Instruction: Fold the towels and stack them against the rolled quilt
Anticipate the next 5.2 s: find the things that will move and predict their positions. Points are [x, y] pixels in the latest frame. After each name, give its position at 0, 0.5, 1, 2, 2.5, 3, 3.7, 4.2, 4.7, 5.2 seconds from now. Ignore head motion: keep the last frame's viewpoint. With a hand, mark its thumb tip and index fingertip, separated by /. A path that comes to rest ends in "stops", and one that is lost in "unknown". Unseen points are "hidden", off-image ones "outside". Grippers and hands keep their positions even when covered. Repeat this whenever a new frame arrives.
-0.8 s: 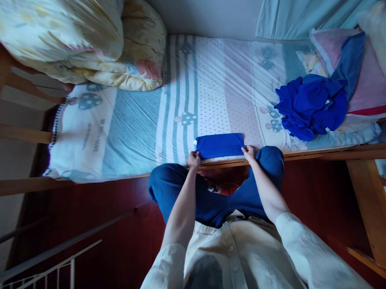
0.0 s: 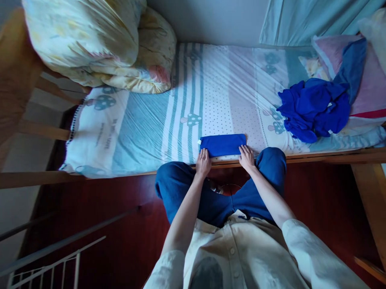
blue towel: [223, 145] [223, 145] [223, 151] [222, 149] [222, 149] [222, 149] [224, 149] [220, 148] [221, 142] [171, 111]
left hand: [209, 159]/[207, 148] [206, 155]/[207, 147] [205, 160]/[208, 154] [199, 150]/[199, 151] [198, 148]/[199, 150] [199, 148]/[199, 150] [204, 150]/[200, 148] [206, 153]/[204, 146] [201, 134]/[196, 127] [168, 114]/[159, 106]
right hand: [240, 155]/[238, 146] [240, 150]/[237, 144] [242, 155]/[237, 151] [243, 143]/[243, 145] [242, 142]/[243, 145] [242, 141]/[243, 144] [243, 142]/[243, 142] [223, 146]/[219, 138] [199, 141]/[195, 136] [138, 98]/[149, 97]

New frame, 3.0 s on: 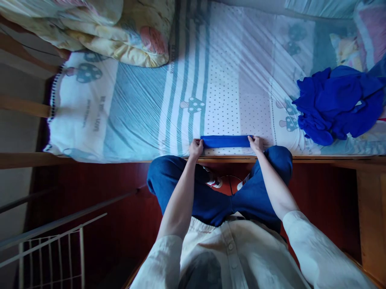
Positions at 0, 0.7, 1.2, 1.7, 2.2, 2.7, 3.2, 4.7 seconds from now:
blue towel: [226, 141] [228, 142] [223, 141] [225, 136] [165, 92] [98, 44] [107, 56] [121, 66]
left hand: [201, 139]/[201, 141] [206, 142]/[202, 139] [208, 146]/[206, 138] [205, 125]/[199, 116] [167, 98]/[156, 86] [122, 67]/[112, 61] [129, 73]/[120, 67] [209, 137]/[214, 125]
right hand: [248, 136]/[250, 139] [249, 138]/[250, 137] [228, 141]/[224, 131] [202, 134]/[197, 126] [128, 74]/[142, 74] outside/[45, 1] [47, 29]/[66, 26] [254, 119]/[260, 117]

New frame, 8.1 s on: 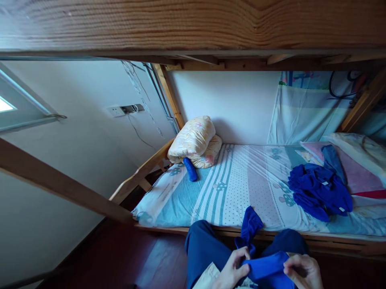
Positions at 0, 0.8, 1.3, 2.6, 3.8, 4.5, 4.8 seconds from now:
blue towel: [261, 258] [314, 268] [264, 246] [240, 248] [235, 193] [235, 199] [233, 194]
left hand: [246, 271]/[251, 260] [225, 233]/[228, 236] [186, 236]/[188, 232] [163, 223]/[166, 224] [198, 206]/[201, 207] [193, 215]/[197, 217] [218, 205]/[219, 199]

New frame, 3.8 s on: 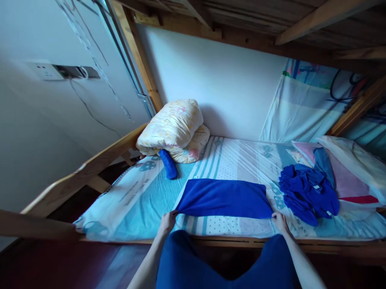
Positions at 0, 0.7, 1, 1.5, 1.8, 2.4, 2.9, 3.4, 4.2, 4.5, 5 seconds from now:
left hand: [176, 213]/[180, 212] [169, 224]/[174, 225] [202, 210]/[204, 202] [206, 214]/[205, 203] [206, 215]/[205, 203] [207, 213]/[206, 203] [206, 213]/[206, 203] [205, 213]/[205, 203] [211, 208]/[217, 200] [183, 209]/[188, 199] [223, 206]/[227, 199]
right hand: [275, 217]/[272, 216] [280, 228]/[275, 226] [253, 217]/[249, 212] [212, 212]/[209, 204] [240, 209]/[236, 200] [267, 206]/[265, 200] [227, 206]/[230, 197] [222, 210]/[225, 200] stops

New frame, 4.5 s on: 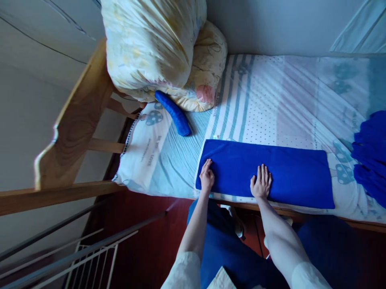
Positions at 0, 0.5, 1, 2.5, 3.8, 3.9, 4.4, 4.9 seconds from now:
left hand: [209, 170]/[212, 159] [257, 173]/[262, 163] [233, 156]/[233, 146] [242, 172]/[241, 160] [243, 173]/[241, 160] [243, 173]/[241, 161] [243, 173]/[241, 161] [263, 159]/[268, 152]
right hand: [254, 177]/[258, 165] [254, 177]/[258, 166] [255, 177]/[258, 165] [283, 163]/[286, 152] [265, 197]/[262, 201] [264, 197]/[261, 202] [261, 191]/[260, 194] [259, 193]/[259, 196]

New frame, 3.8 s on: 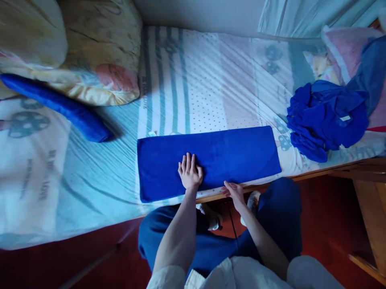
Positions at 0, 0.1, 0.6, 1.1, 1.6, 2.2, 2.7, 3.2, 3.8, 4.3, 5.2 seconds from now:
blue towel: [209, 162] [209, 162] [209, 162] [209, 162] [217, 164] [247, 226] hidden hidden hidden hidden [238, 195]
left hand: [198, 166]/[194, 153] [198, 166]/[194, 153] [198, 166]/[194, 153] [217, 146]/[221, 138] [219, 132]/[220, 131] [214, 130]/[217, 127] [205, 117]/[208, 104] unknown
right hand: [224, 182]/[223, 187] [223, 183]/[223, 188] [220, 178]/[222, 181] [219, 180]/[221, 183] [220, 180]/[221, 183] [252, 206]/[254, 207] [379, 228]/[359, 202] outside [345, 223]/[341, 207] [374, 149]/[343, 136] [257, 190]/[257, 186]

